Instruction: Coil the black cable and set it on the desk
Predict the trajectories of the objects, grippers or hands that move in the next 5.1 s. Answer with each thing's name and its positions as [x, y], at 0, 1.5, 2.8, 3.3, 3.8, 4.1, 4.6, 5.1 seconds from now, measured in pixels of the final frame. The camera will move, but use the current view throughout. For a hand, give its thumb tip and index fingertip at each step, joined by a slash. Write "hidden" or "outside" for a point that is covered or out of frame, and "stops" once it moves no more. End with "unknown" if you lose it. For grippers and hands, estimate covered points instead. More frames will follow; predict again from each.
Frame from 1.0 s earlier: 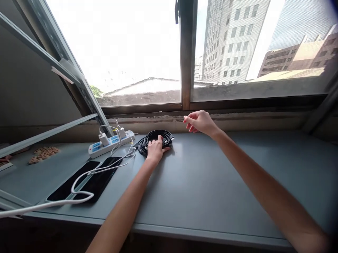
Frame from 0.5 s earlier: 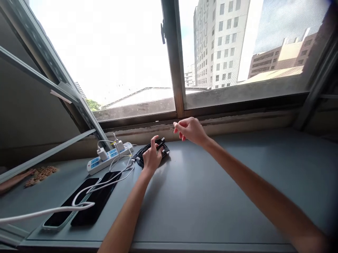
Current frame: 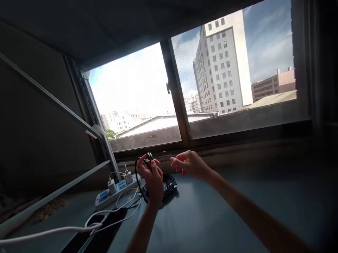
black HDMI cable: [144, 172] [196, 150] [194, 147] [184, 137] [186, 141] [186, 145] [194, 144] [206, 149]
left hand: [154, 160]/[148, 156] [164, 127]/[161, 123] [146, 134]/[143, 128] [132, 142]/[132, 140] [160, 140]/[164, 138] [166, 141]/[170, 139] [213, 152]/[207, 129] [184, 131]/[191, 144]
right hand: [171, 158]/[173, 169] [195, 141]/[196, 132] [210, 123]/[215, 131] [253, 115]/[231, 122] [199, 134]/[193, 127] [192, 131]/[185, 130] [189, 135]/[189, 140] [195, 136]/[192, 139]

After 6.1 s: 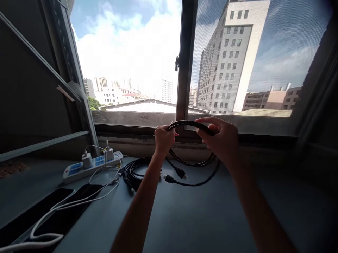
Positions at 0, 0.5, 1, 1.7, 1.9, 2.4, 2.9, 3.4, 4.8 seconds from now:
black HDMI cable: [194, 148] [190, 140] [201, 146] [205, 139] [213, 145] [213, 138] [220, 123] [194, 121] [175, 142]
left hand: [175, 123]/[175, 138] [176, 123]/[169, 133] [188, 128]/[182, 138] [189, 125]/[177, 135] [199, 138]/[195, 145] [213, 150]/[212, 178] [206, 136]/[207, 135] [175, 122]/[180, 120] [162, 128]/[166, 121]
right hand: [199, 130]/[196, 123] [192, 128]/[211, 141] [197, 127]/[220, 151] [217, 116]/[234, 130] [218, 117]/[240, 133] [218, 125]/[246, 154] [240, 123]/[250, 153] [201, 117]/[209, 130] [187, 134]/[182, 123]

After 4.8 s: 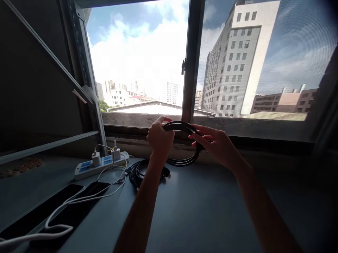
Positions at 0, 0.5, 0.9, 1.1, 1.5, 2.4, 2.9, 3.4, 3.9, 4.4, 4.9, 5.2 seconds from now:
black HDMI cable: [181, 143] [184, 150] [187, 152] [187, 153] [186, 152] [174, 148] [175, 149] [181, 152] [183, 154] [184, 155] [181, 153] [175, 151]
left hand: [168, 129]/[173, 123] [181, 131]/[184, 134] [189, 131]/[190, 134] [189, 130]/[190, 135] [184, 129]/[187, 132] [173, 124]/[174, 126] [174, 126]/[177, 127] [178, 129]/[182, 130] [182, 130]/[185, 130] [183, 130]/[187, 130] [179, 130]/[182, 129] [174, 128]/[177, 128]
right hand: [193, 136]/[188, 125] [196, 134]/[192, 129] [198, 136]/[197, 127] [200, 135]/[199, 129] [211, 122]/[208, 124] [209, 131]/[207, 126] [207, 138]/[207, 139] [201, 144]/[203, 129] [206, 131]/[205, 133] [205, 127]/[206, 135] [215, 120]/[210, 139] [220, 119]/[205, 126]

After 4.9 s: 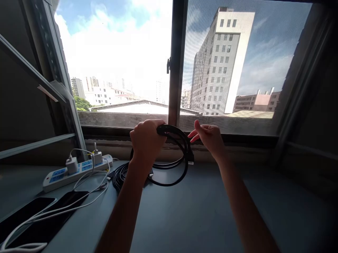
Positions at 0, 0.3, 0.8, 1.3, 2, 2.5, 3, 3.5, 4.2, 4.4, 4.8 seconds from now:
black HDMI cable: [164, 154] [158, 152] [161, 154] [173, 152] [173, 150] [173, 148] [167, 145] [167, 140] [169, 142] [165, 138] [167, 135]
left hand: [161, 130]/[165, 130] [156, 129]/[160, 128] [159, 130]/[163, 131] [170, 134]/[172, 128] [165, 134]/[172, 131] [164, 134]/[171, 131] [162, 131]/[166, 132] [164, 129]/[158, 126] [157, 128]/[162, 124] [150, 125]/[155, 122] [148, 124]/[157, 118]
right hand: [196, 120]/[192, 138] [200, 119]/[187, 125] [190, 128]/[188, 131] [176, 136]/[174, 127] [181, 131]/[177, 124] [185, 128]/[177, 123] [182, 130]/[180, 134] [183, 135]/[181, 130] [181, 135]/[179, 134] [186, 121]/[174, 133] [178, 135]/[179, 139]

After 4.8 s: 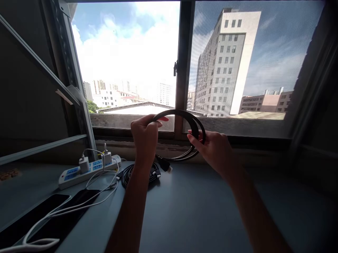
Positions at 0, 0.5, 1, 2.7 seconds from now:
black HDMI cable: [177, 136] [180, 133] [180, 138] [182, 177]
left hand: [159, 125]/[168, 120] [163, 123]/[169, 118] [164, 126]/[169, 125] [174, 162]/[171, 161]
right hand: [188, 136]/[189, 140] [188, 134]/[188, 137] [195, 125]/[191, 147] [187, 170]/[185, 165]

